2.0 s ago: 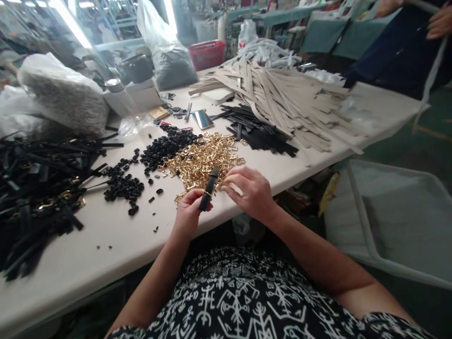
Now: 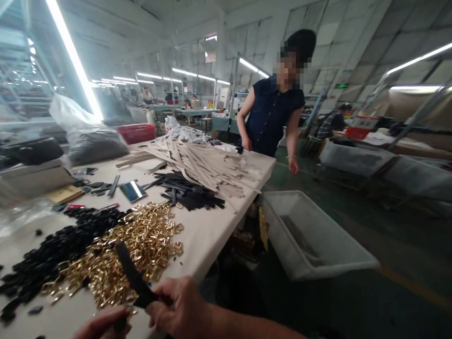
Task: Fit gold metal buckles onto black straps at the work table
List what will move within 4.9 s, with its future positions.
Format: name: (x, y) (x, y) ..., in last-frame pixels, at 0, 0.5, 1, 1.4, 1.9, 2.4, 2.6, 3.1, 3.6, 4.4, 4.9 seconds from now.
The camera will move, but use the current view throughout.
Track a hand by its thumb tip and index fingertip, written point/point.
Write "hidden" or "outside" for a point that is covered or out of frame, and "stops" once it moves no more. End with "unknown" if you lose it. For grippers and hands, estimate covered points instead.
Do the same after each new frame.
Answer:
black strap with gold buckle: (136, 278) (144, 267) (150, 285) (150, 283) (145, 278) (148, 284) (151, 284) (155, 282) (157, 292) (152, 294) (128, 302)
right hand: (146, 312)/(148, 315) (155, 311)/(158, 308) (165, 306)/(162, 316) (156, 315)/(162, 322) (156, 304)/(161, 311) (163, 302)/(171, 310) (160, 299)/(174, 307) (163, 297)/(179, 300) (160, 306)/(165, 313) (149, 320)/(156, 320) (158, 305)/(166, 317)

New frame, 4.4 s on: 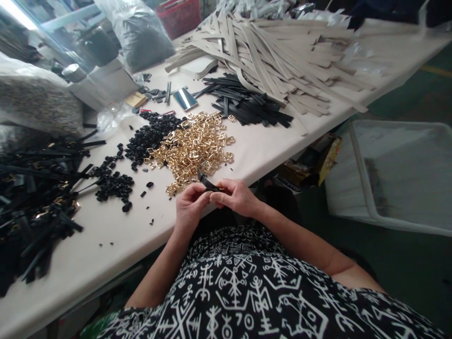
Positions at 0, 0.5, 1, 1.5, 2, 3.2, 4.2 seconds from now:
black strap with gold buckle: (209, 184) (193, 182) (186, 187) (199, 183) (94, 192) (89, 187) (89, 187)
bunch of small black loops: (114, 185) (114, 185) (114, 185) (114, 185) (114, 185) (140, 184) (139, 180)
left hand: (212, 192)/(208, 194) (183, 181)/(192, 181) (198, 191)/(198, 187) (209, 192)/(214, 187) (99, 186)/(102, 188) (147, 175)/(140, 167) (71, 152)/(79, 141)
right hand: (208, 197)/(213, 199) (214, 191)/(220, 200) (208, 193)/(217, 201) (210, 194)/(213, 200) (222, 176)/(222, 170) (216, 184)/(213, 185) (253, 170)/(246, 159)

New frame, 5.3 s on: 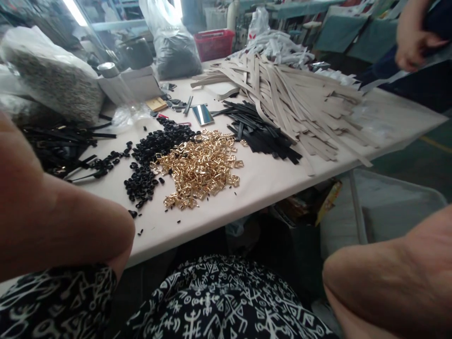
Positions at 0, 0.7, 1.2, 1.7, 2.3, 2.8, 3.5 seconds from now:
plain black strap: hidden hidden hidden hidden (261, 152) (235, 195) (230, 225)

